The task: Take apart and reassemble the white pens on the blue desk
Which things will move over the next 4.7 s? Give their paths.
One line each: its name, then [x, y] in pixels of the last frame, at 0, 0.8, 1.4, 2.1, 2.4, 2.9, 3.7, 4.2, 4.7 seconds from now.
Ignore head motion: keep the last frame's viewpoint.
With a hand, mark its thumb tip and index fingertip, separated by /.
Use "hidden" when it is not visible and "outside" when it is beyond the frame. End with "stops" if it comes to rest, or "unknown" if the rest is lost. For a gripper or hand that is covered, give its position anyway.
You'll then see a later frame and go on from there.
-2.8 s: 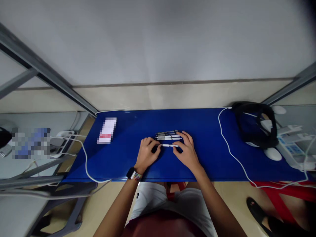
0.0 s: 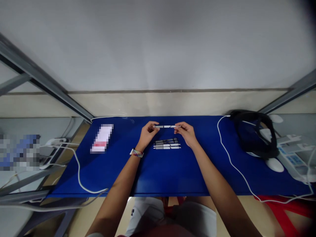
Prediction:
white pen with grey grip: [166, 126] [168, 125] [170, 122] [172, 122] [172, 123] [172, 123] [169, 126] stops
left hand: [161, 128]/[159, 124] [158, 126]/[155, 122] [155, 124]/[153, 123] [154, 123]/[153, 124] [154, 123]/[154, 125] [154, 123]/[154, 125] [159, 127]/[159, 127] [158, 125]/[158, 130] [158, 125]/[157, 132]
right hand: [176, 126]/[176, 125] [178, 125]/[177, 123] [184, 123]/[183, 121] [188, 123]/[187, 121] [189, 123]/[187, 121] [189, 123]/[187, 121] [181, 125]/[179, 124] [179, 127]/[178, 125] [178, 127]/[177, 125]

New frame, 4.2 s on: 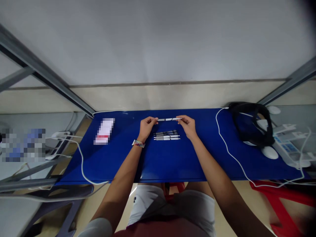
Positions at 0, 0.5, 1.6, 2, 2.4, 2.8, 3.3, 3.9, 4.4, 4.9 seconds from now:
left hand: [158, 118]/[157, 122] [158, 117]/[157, 125] [160, 120]/[159, 117] [159, 120]/[160, 115] [160, 120]/[162, 120] [162, 120]/[162, 125] [161, 122]/[162, 121] [161, 122]/[161, 121] [161, 121]/[159, 119] [161, 122]/[158, 119]

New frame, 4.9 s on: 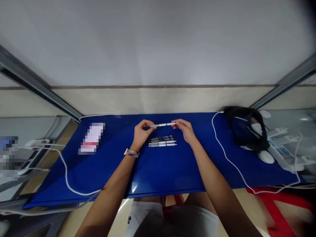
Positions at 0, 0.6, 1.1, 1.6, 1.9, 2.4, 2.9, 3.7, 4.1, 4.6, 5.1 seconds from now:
right hand: [176, 121]/[172, 122] [175, 121]/[173, 121] [176, 119]/[175, 118] [177, 118]/[177, 117] stops

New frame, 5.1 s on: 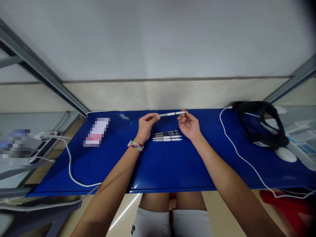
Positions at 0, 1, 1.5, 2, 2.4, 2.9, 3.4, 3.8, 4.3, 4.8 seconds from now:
white pen with grey grip: [171, 114] [171, 114] [168, 115] [166, 127] [166, 130] stops
left hand: [161, 118]/[158, 115] [160, 118]/[158, 115] [159, 118]/[156, 114] [159, 128]/[157, 127] [157, 131]/[158, 131] [161, 125]/[162, 126] [159, 117]/[163, 122] [157, 116]/[162, 122] [157, 117]/[162, 123] [159, 118]/[163, 125]
right hand: [184, 111]/[184, 110] [185, 111]/[184, 111] [181, 112]/[180, 110] [176, 126]/[173, 125] [175, 128]/[173, 129] [176, 127]/[173, 127] [176, 122]/[172, 122] [176, 123]/[172, 123] [176, 125]/[171, 124] [174, 125]/[169, 125]

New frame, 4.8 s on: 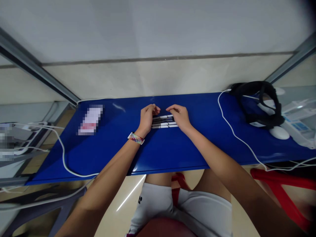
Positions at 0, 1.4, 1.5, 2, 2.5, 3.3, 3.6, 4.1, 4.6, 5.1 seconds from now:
white pen with grey grip: [164, 126] [164, 126] [162, 128] [161, 127] [167, 108] [166, 105] stops
left hand: [155, 104]/[159, 111] [153, 102]/[157, 109] [152, 103]/[157, 109] [153, 101]/[157, 109] [162, 106]/[162, 109] [159, 106]/[159, 108] [155, 100]/[155, 112] [160, 105]/[157, 104] [158, 103]/[158, 107] [160, 105]/[158, 104]
right hand: [171, 110]/[166, 111] [164, 129]/[162, 129] [164, 130]/[164, 129] [165, 128]/[165, 129] [168, 108]/[172, 108] [174, 103]/[175, 102] [173, 103]/[174, 101] [175, 101]/[176, 100] stops

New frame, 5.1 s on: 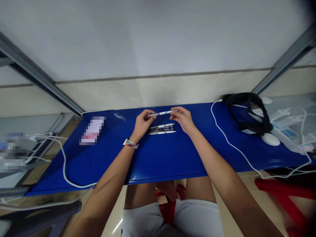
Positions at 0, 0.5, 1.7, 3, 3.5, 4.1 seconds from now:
right hand: [171, 111]/[172, 110] [172, 111]/[173, 108] [180, 109]/[180, 107] stops

